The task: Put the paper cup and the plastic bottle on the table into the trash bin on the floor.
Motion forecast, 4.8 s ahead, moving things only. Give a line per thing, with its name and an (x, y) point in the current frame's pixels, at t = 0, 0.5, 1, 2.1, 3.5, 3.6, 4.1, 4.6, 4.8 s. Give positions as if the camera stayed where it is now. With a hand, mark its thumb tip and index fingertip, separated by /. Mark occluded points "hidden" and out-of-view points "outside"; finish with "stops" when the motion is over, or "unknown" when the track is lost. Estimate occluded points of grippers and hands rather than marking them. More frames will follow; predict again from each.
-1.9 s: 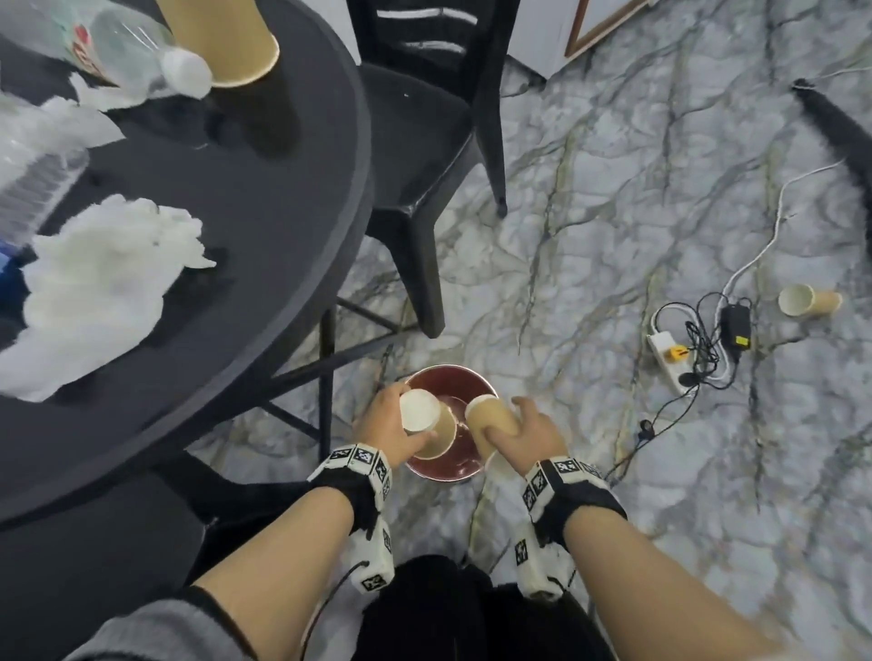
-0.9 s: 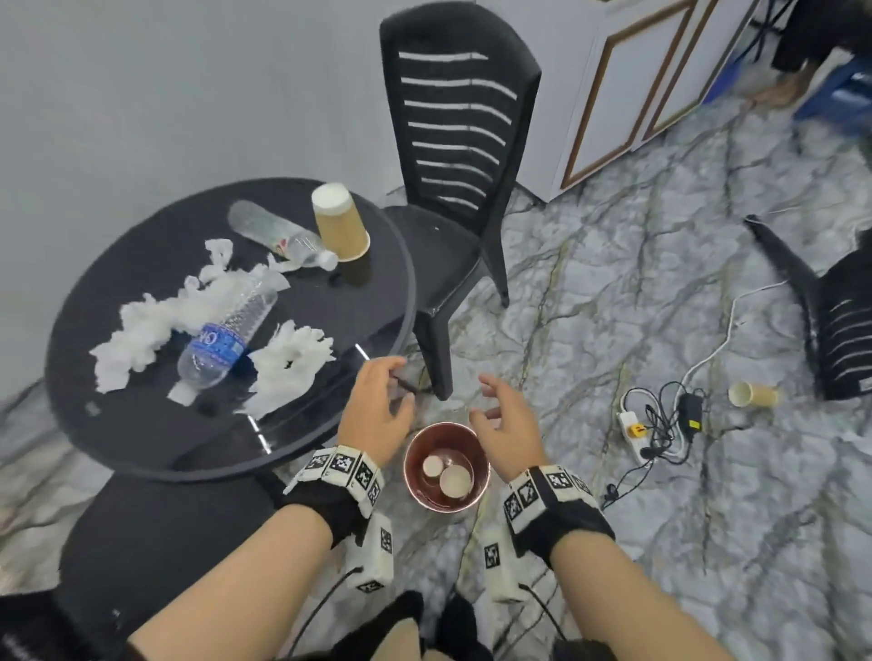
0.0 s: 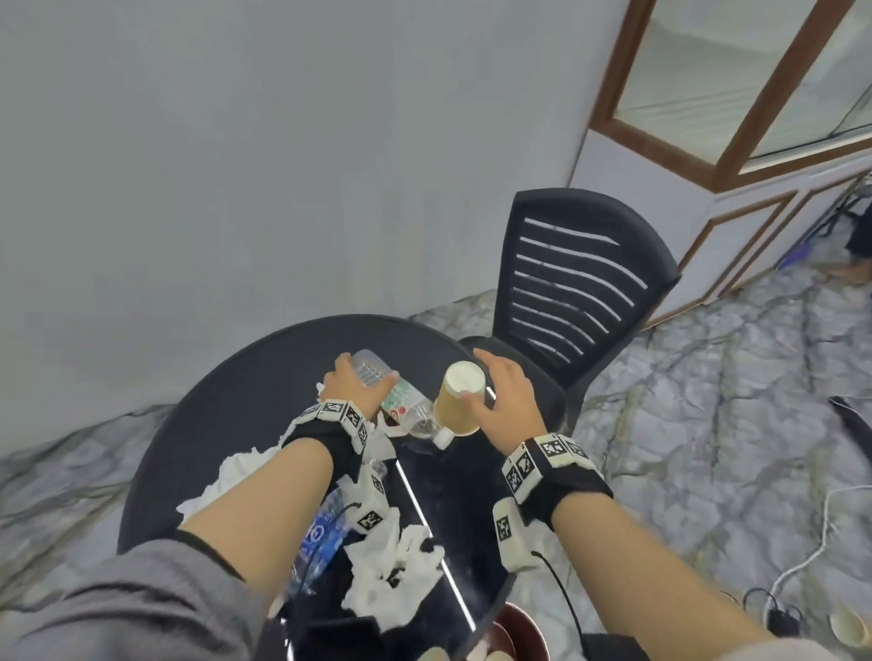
large brown paper cup: (459, 398) (457, 402) (512, 420) outside outside stops
clear bottle with green and red label: (396, 397) (407, 406) (439, 406) outside outside stops
plastic bottle with blue label: (320, 541) (320, 541) (320, 541) (320, 541) (320, 541) (320, 541) (327, 517) (326, 506) (329, 514)
white tissue sheet: (392, 572) (392, 572) (392, 572) (392, 572) (392, 572) (392, 572) (374, 579) (381, 583) (385, 586)
left hand: (395, 375)/(346, 355) (412, 368)/(368, 343) (452, 378)/(409, 335) outside/(535, 634) outside/(474, 654) outside/(411, 632) (321, 579)/(299, 511) (318, 558)/(299, 497) (322, 562)/(300, 503)
right hand: (467, 391)/(478, 351) (446, 384)/(456, 353) (512, 409)/(531, 372) outside outside outside (364, 607)/(372, 525) (376, 597)/(364, 553) (388, 594)/(376, 530)

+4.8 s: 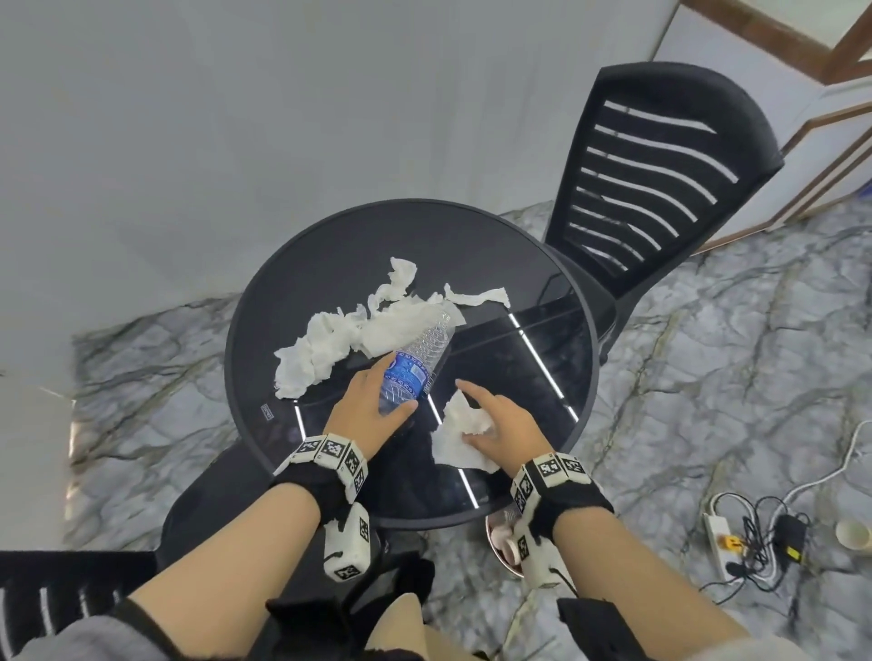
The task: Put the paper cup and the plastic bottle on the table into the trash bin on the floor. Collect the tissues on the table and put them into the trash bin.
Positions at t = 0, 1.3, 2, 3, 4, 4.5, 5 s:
plastic bottle with blue label: (413, 368) (612, 530) (518, 509) (529, 529) stops
white tissue sheet: (461, 433) (707, 611) (568, 548) (593, 562) stops
large crumpled tissue wad: (317, 350) (317, 350) (317, 350) (317, 350) (330, 337) (334, 342) (416, 382)
wide white tissue piece: (401, 323) (401, 323) (401, 323) (401, 323) (393, 326) (392, 346) (482, 387)
left hand: (414, 400)/(390, 353) (638, 590)/(605, 520) (525, 527)/(513, 498) (599, 549)/(604, 511) (327, 362)/(322, 324) (332, 361)/(324, 320) (420, 389)/(417, 349)
right hand: (469, 435)/(458, 382) (713, 605)/(713, 574) (566, 542)/(567, 529) (662, 567)/(663, 541) (387, 315)/(392, 281) (399, 343)/(389, 306) (499, 394)/(509, 342)

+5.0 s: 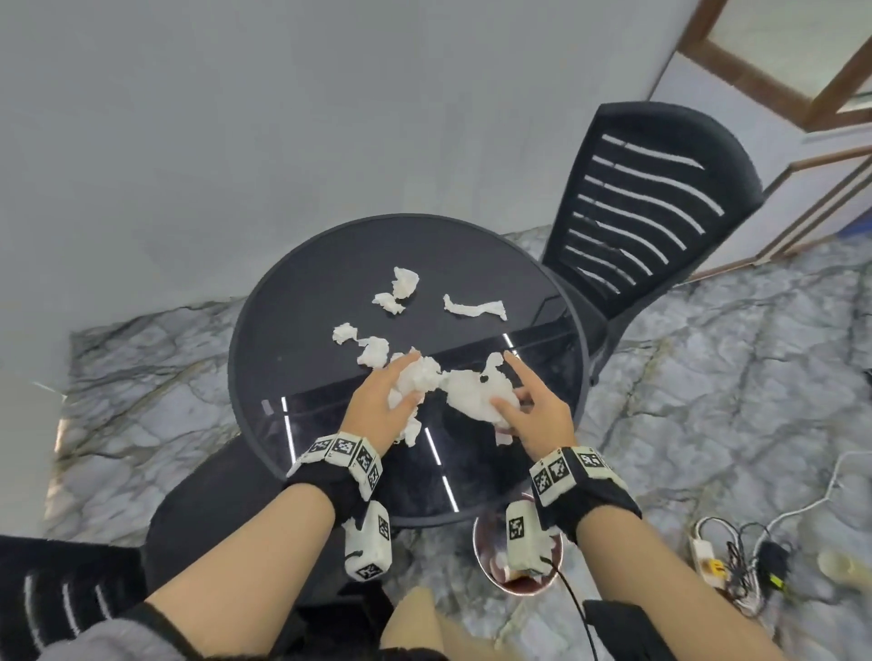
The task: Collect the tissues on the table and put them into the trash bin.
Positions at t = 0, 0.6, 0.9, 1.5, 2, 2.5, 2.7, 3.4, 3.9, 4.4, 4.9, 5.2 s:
large crumpled tissue wad: (416, 383) (604, 552) (586, 563) (520, 535) (515, 525) stops
wide white tissue piece: (478, 393) (666, 581) (650, 597) (546, 551) stops
small crumpled tissue scraps: (365, 346) (365, 346) (365, 346) (365, 346) (365, 346) (365, 346) (365, 346) (370, 348) (361, 337) (354, 331) (404, 368) (471, 407)
torn tissue strip and scraps: (474, 308) (474, 308) (474, 308) (474, 308) (474, 308) (474, 308) (474, 308) (475, 307) (405, 287) (394, 305) (462, 350) (545, 396)
left hand: (419, 390)/(419, 352) (598, 564)/(613, 531) (585, 573)/(597, 548) (525, 536)/(525, 521) (548, 561)/(557, 545) (514, 499)/(519, 461) (430, 443)/(427, 403) (388, 359)/(357, 328) (368, 342)/(348, 308) (362, 335)/(355, 314) (409, 373)/(417, 353) (478, 415)/(490, 389)
right hand: (495, 400)/(506, 350) (682, 596)/(691, 560) (656, 606)/(665, 577) (549, 566)/(554, 546) (578, 590)/(581, 563) (616, 531)/(619, 482) (545, 451)/(548, 401) (435, 305)/(447, 280) (388, 308)/(376, 277) (391, 311)/(381, 296) (454, 354)/(463, 330) (535, 404)/(550, 379)

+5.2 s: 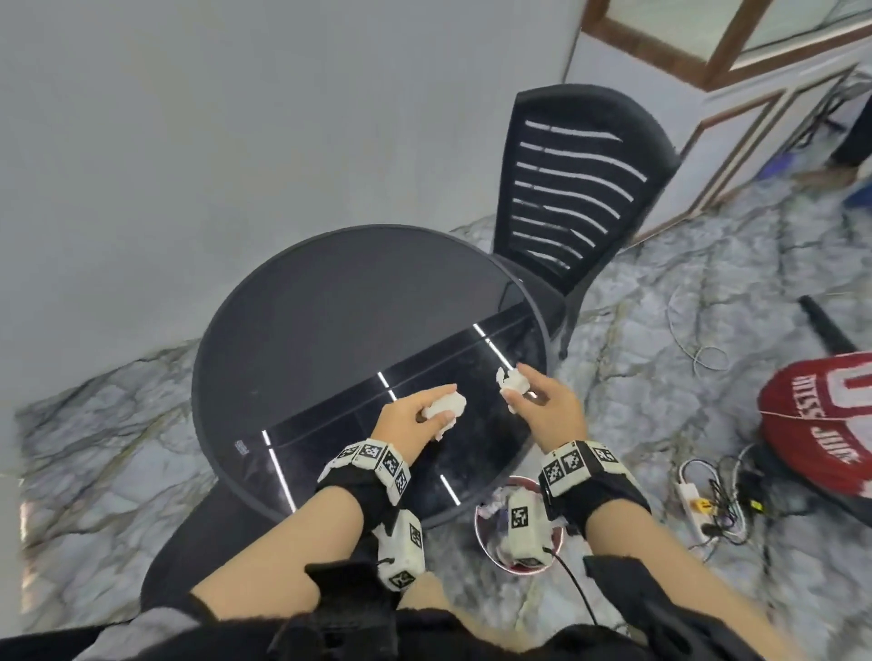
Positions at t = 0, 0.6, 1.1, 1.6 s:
small crumpled tissue scraps: (444, 408) (571, 513) (508, 546) (500, 511)
torn tissue strip and scraps: (514, 382) (641, 514) (566, 570) (538, 545)
left hand: (452, 414)/(458, 386) (584, 530)/(591, 502) (513, 563)/(517, 539) (504, 524)/(507, 506)
right hand: (504, 392)/(514, 366) (651, 548)/(659, 511) (565, 581)/(571, 560) (535, 548)/(540, 534)

